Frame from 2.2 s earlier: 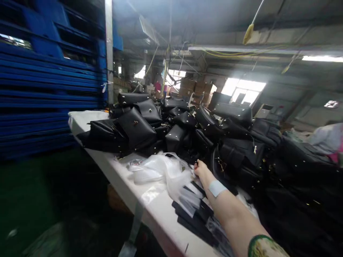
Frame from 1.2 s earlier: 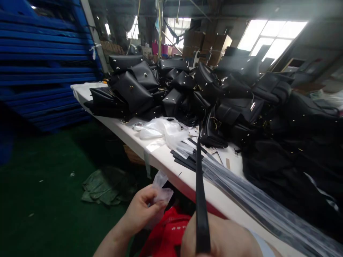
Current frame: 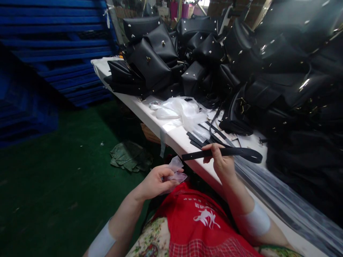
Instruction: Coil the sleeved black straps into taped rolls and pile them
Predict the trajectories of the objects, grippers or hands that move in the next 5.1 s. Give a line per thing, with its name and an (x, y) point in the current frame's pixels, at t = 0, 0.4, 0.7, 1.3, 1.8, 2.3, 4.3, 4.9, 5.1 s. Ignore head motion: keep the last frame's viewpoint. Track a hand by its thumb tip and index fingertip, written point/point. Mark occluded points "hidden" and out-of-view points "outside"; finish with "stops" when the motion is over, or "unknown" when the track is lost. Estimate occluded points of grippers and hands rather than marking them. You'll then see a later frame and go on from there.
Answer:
black strap: (244, 153) (232, 154) (217, 149) (205, 148) (207, 154) (202, 159) hidden (184, 152) (182, 153)
black strap: hidden hidden hidden hidden hidden hidden (213, 108) (205, 150) (215, 142)
clear plastic sleeves: (176, 171) (180, 175) (178, 176) (181, 181) (181, 188) (179, 186) hidden (162, 192) (176, 180)
left hand: (178, 183)/(173, 187) (181, 187)/(180, 188) (179, 187)/(179, 189) (181, 187)/(180, 193) (181, 189)/(177, 196) (181, 185)/(176, 192) unknown
right hand: (213, 144)/(203, 150) (204, 148)/(189, 160) (192, 155)/(178, 161) (189, 156)/(175, 160) (181, 158)/(166, 164) (181, 156)/(170, 159) (220, 98)/(220, 98) (195, 160)/(181, 169) (208, 142)/(197, 151)

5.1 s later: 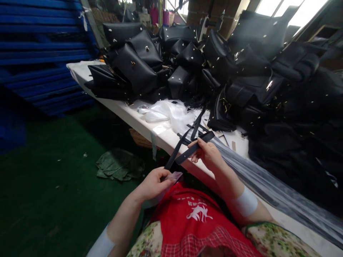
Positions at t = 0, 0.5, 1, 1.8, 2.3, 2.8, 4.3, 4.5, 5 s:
black strap: (204, 138) (210, 146) (213, 146) (210, 146) (197, 153) (189, 140) (186, 139) (180, 138) (185, 142)
clear plastic sleeves: (171, 179) (165, 181) (165, 184) (168, 185) (168, 181) (164, 187) hidden (164, 177) (171, 167)
left hand: (174, 180)/(173, 184) (173, 176)/(172, 178) (173, 177)/(172, 179) (176, 182)/(173, 185) (173, 174)/(172, 182) (177, 169)/(177, 178) unknown
right hand: (197, 139)/(188, 149) (197, 148)/(190, 154) (199, 150)/(193, 154) (196, 152)/(190, 157) (186, 153)/(178, 154) (181, 147)/(178, 147) (179, 135)/(174, 136) (171, 140)/(165, 141) (183, 131)/(182, 131)

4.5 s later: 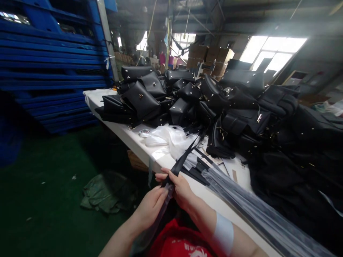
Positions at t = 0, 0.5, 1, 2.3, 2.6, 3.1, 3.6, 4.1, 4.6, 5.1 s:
black strap: (169, 178) (175, 176) (169, 183) (171, 183) (172, 178) (186, 144) (166, 182) (168, 193) (169, 197) (168, 200)
black strap: (179, 166) (184, 171) (182, 172) (181, 182) (184, 169) (194, 154) (192, 166) (194, 171) (199, 176) (198, 179)
clear plastic sleeves: (160, 214) (167, 201) (162, 214) (169, 207) (172, 200) (161, 201) (168, 191) (174, 198) (183, 194) (181, 195)
left hand: (167, 191)/(171, 200) (172, 192)/(173, 201) (166, 200)/(166, 214) (172, 194)/(174, 206) (175, 184)/(179, 192) (191, 151)/(190, 164) (209, 134)/(205, 147) (213, 131)/(210, 146) (214, 139)/(210, 152) (215, 138)/(211, 152)
right hand: (170, 170)/(164, 169) (182, 159)/(181, 158) (174, 175)/(171, 173) (180, 159)/(176, 159) (176, 170)/(171, 170) (203, 126)/(187, 125) (223, 96)/(206, 100) (241, 81)/(214, 91) (244, 91)/(217, 100) (249, 95)/(214, 103)

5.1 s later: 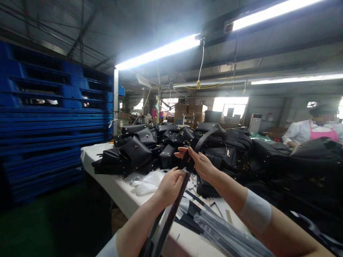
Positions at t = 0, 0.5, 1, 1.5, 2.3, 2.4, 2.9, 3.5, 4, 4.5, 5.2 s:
black strap: (155, 224) (156, 223) (157, 217) (159, 215) (164, 219) (164, 220) (169, 224) (174, 222) (173, 223) (175, 222) (180, 224)
black strap: (176, 203) (170, 209) (169, 209) (170, 209) (176, 214) (176, 215) (180, 221) (181, 220) (180, 221) (181, 221) (188, 224)
clear plastic sleeves: (166, 223) (164, 221) (163, 219) (165, 217) (170, 220) (171, 221) (175, 225) (176, 223) (176, 224) (178, 224) (185, 227)
left hand: (185, 172)/(186, 183) (181, 168)/(183, 181) (182, 168)/(182, 181) (184, 168)/(185, 180) (191, 179)/(189, 191) (192, 180)/(189, 191) (199, 185)/(197, 196) (199, 184)/(197, 196) (199, 184)/(197, 196) (201, 185)/(201, 195) (196, 166)/(203, 171)
right hand: (189, 147)/(179, 151) (194, 146)/(184, 150) (191, 149)/(185, 154) (191, 155)/(185, 159) (192, 161)/(184, 166) (194, 160)/(187, 164) (197, 170)/(192, 174) (200, 168)/(200, 171) (199, 171)/(199, 172) (204, 171)/(203, 168) (192, 199)/(184, 204)

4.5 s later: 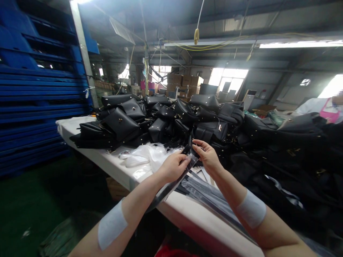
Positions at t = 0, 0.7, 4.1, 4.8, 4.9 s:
black strap: (161, 193) (171, 194) hidden (202, 191) (202, 191)
black strap: (167, 191) (178, 194) hidden (205, 189) (205, 189)
clear plastic sleeves: (163, 194) (176, 196) hidden (210, 195) (210, 195)
clear plastic sleeve: hidden hidden (137, 174) (129, 180) (128, 180)
left hand: (189, 159)/(189, 168) (186, 140)/(192, 145) (137, 178)/(132, 179) (130, 171)/(129, 177) (128, 170)/(127, 176)
right hand: (194, 145)/(193, 142) (179, 173)/(171, 176) unknown

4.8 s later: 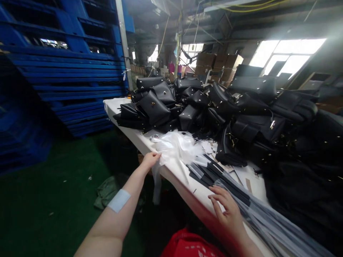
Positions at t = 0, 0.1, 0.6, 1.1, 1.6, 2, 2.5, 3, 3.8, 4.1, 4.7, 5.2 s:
clear plastic sleeve: (159, 163) (158, 163) (160, 186) (148, 226) (164, 198) (153, 205) (155, 189) (133, 237) (156, 224) (159, 213) (157, 219) (174, 216)
clear plastic sleeve: hidden hidden hidden hidden hidden hidden (166, 165) (149, 200) (160, 213) (165, 196) (164, 198) (170, 199)
left hand: (161, 155)/(159, 160) (159, 154)/(158, 159) (158, 195)/(152, 200) (126, 253)/(120, 254) (168, 191)/(169, 195) (159, 182)/(157, 187) (168, 169)/(164, 173) (124, 235)/(117, 245) (166, 200)/(168, 195) (167, 197)/(168, 193) (167, 204)/(165, 207) (180, 220)/(180, 223)
right hand: (212, 201)/(209, 200) (210, 201)/(206, 201) (168, 171)/(165, 173) (169, 172)/(164, 178) (159, 214)/(153, 230) (156, 212)/(155, 208) (166, 193)/(164, 196) (169, 170)/(166, 169) (155, 207)/(153, 215) (161, 206)/(154, 203) (168, 195)/(164, 194) (168, 197)/(173, 203)

